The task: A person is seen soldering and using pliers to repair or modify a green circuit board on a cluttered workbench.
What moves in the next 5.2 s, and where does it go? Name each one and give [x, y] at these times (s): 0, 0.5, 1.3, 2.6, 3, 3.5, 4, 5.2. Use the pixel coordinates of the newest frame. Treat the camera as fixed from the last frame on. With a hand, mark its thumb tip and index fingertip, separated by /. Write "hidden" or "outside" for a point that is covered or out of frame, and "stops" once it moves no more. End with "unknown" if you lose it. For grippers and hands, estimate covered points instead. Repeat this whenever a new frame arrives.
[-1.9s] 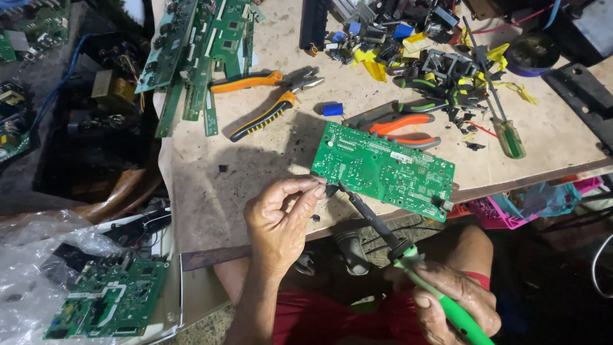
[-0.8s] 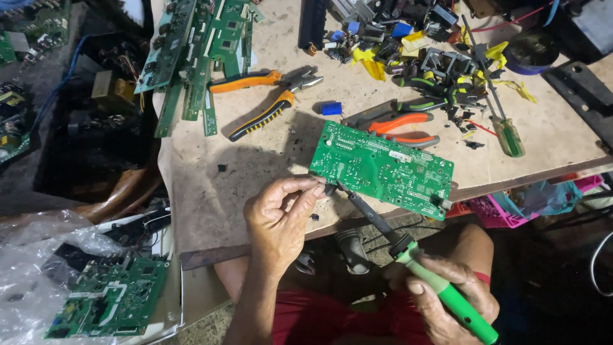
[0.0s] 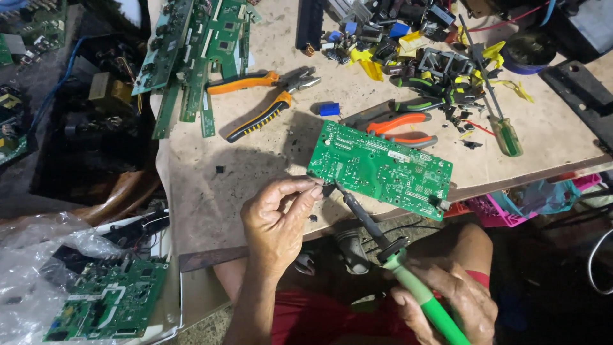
green-handled soldering iron: [397, 261] [399, 261] [411, 256] [394, 265] [399, 260] [400, 256] [402, 258] [404, 271]
left hand: [316, 191]/[314, 184] [316, 191]/[314, 184] [316, 191]/[312, 185] [285, 154]/[290, 138] [312, 198]/[305, 181] [329, 195]/[321, 178] [329, 197]/[314, 177] [329, 197]/[322, 193]
right hand: [395, 287]/[410, 265] [401, 280]/[419, 263] [427, 290]/[437, 264] [389, 288]/[403, 271] [399, 286]/[410, 268] [402, 282]/[414, 264] [407, 285]/[419, 265] [418, 324]/[417, 291]

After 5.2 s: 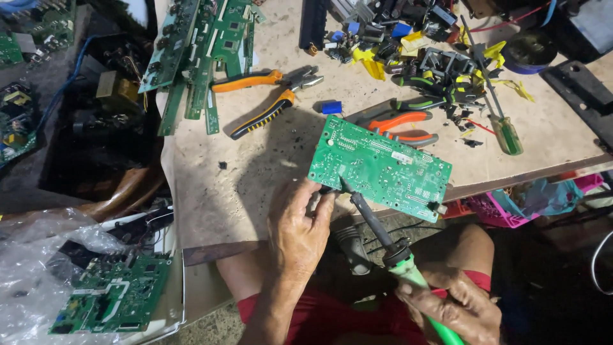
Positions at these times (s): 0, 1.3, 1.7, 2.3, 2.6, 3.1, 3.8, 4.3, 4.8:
green circuit board: [380, 169] [379, 170] [380, 169] [379, 168] [379, 167] [370, 163] [366, 169] [362, 157] [368, 169]
green-handled soldering iron: [402, 265] [389, 278] [389, 277] [389, 277] [428, 260] [439, 181] [424, 160] [424, 143] [448, 250]
left hand: [330, 192]/[323, 188] [327, 194]/[322, 189] [326, 193]/[322, 187] [326, 193]/[318, 186] [330, 195]/[315, 181] [331, 198]/[311, 179] [342, 209]/[303, 173] [332, 205]/[319, 156] [311, 208]/[327, 163]
right hand: [416, 316]/[415, 284] [419, 312]/[374, 302] [407, 313]/[371, 301] [415, 320]/[374, 305] [416, 298]/[407, 287] [425, 223]/[420, 200] [420, 197]/[412, 178] [419, 183]/[411, 166] [435, 307]/[441, 272]

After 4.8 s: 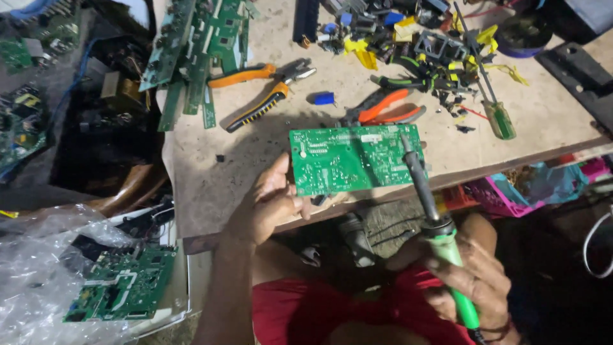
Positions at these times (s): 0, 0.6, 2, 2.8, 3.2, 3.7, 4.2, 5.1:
green circuit board: [356, 159] [365, 161] [327, 150] [326, 150] [325, 152] [324, 149] [320, 147] [320, 144]
green-handled soldering iron: [441, 239] [426, 216] [408, 277] [405, 275] [396, 277] [384, 276] [381, 268] [393, 266]
left hand: [303, 199]/[319, 155] [308, 193]/[326, 157] [294, 205]/[299, 155] [296, 210]/[301, 159] [294, 210]/[301, 157] [294, 206]/[301, 161] stops
right hand: [427, 294]/[434, 260] [412, 267]/[417, 238] [446, 310]/[453, 300] [468, 291]/[462, 304] [409, 296]/[415, 290] [383, 298]/[390, 287] [380, 299]/[391, 279] [404, 305]/[407, 275]

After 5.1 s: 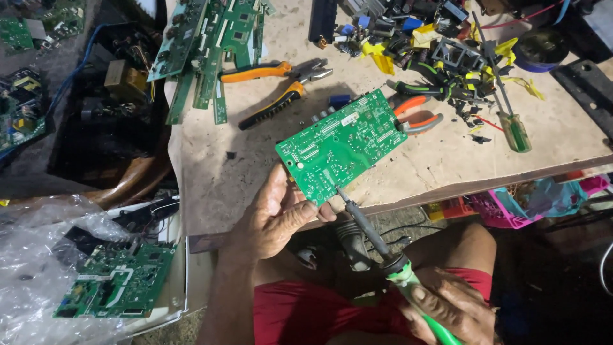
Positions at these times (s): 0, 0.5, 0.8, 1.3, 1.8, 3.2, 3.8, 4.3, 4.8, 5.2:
green-handled soldering iron: [401, 273] [409, 261] [412, 256] [409, 265] [408, 267] [402, 263] [407, 268] [413, 261] [402, 271] [402, 269]
right hand: [412, 313]/[416, 283] [427, 286]/[422, 270] [438, 287]/[431, 277] [419, 301]/[427, 272] [420, 302]/[428, 275] [414, 311]/[411, 280] [412, 306]/[415, 283] [414, 297]/[423, 281] [405, 306]/[414, 286] [405, 300]/[410, 284]

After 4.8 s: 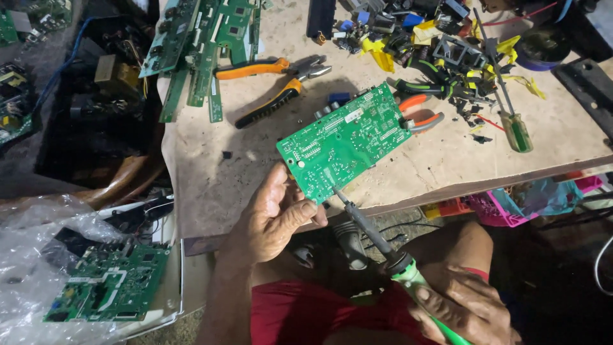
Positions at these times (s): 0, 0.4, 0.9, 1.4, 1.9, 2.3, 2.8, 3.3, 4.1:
green circuit board: [344, 142] [345, 143] [336, 140] [335, 134] [332, 137] stops
green-handled soldering iron: [405, 272] [405, 270] [486, 234] [406, 264] [402, 266] [404, 263] [405, 261] [409, 254] [417, 260]
left hand: [314, 203]/[317, 169] [314, 202]/[318, 169] [310, 198]/[312, 160] [308, 196]/[310, 155] [307, 196]/[311, 155] [307, 197]/[311, 155] [307, 197]/[310, 157] [309, 197]/[311, 151] [307, 197]/[310, 164]
right hand: [408, 308]/[417, 288] [408, 302]/[413, 286] [468, 270]/[475, 257] [412, 301]/[421, 277] [408, 301]/[417, 278] [409, 300]/[418, 276] [417, 298]/[423, 271] [427, 288]/[433, 264] [421, 303]/[424, 275]

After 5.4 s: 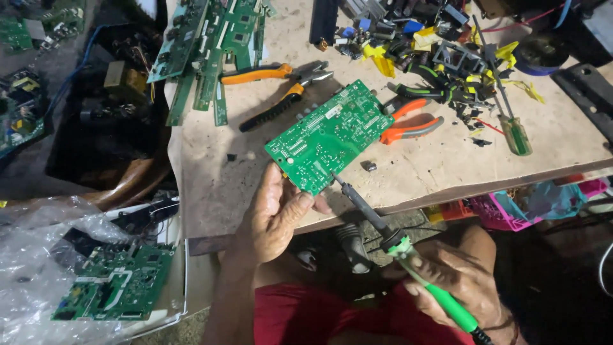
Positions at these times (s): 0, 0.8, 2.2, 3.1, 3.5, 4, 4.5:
green circuit board: [329, 137] [331, 138] [330, 136] [339, 129] [338, 131] stops
left hand: [309, 194]/[310, 163] [320, 202]/[309, 161] [311, 187]/[304, 148] [321, 189]/[313, 153] [324, 187]/[317, 155] [324, 188]/[314, 162] [325, 188]/[312, 153]
right hand: [412, 288]/[407, 260] [415, 294]/[414, 260] [411, 286]/[416, 258] [405, 257]/[417, 262] [418, 273]/[427, 250] [411, 278]/[419, 252] [415, 279]/[425, 257]

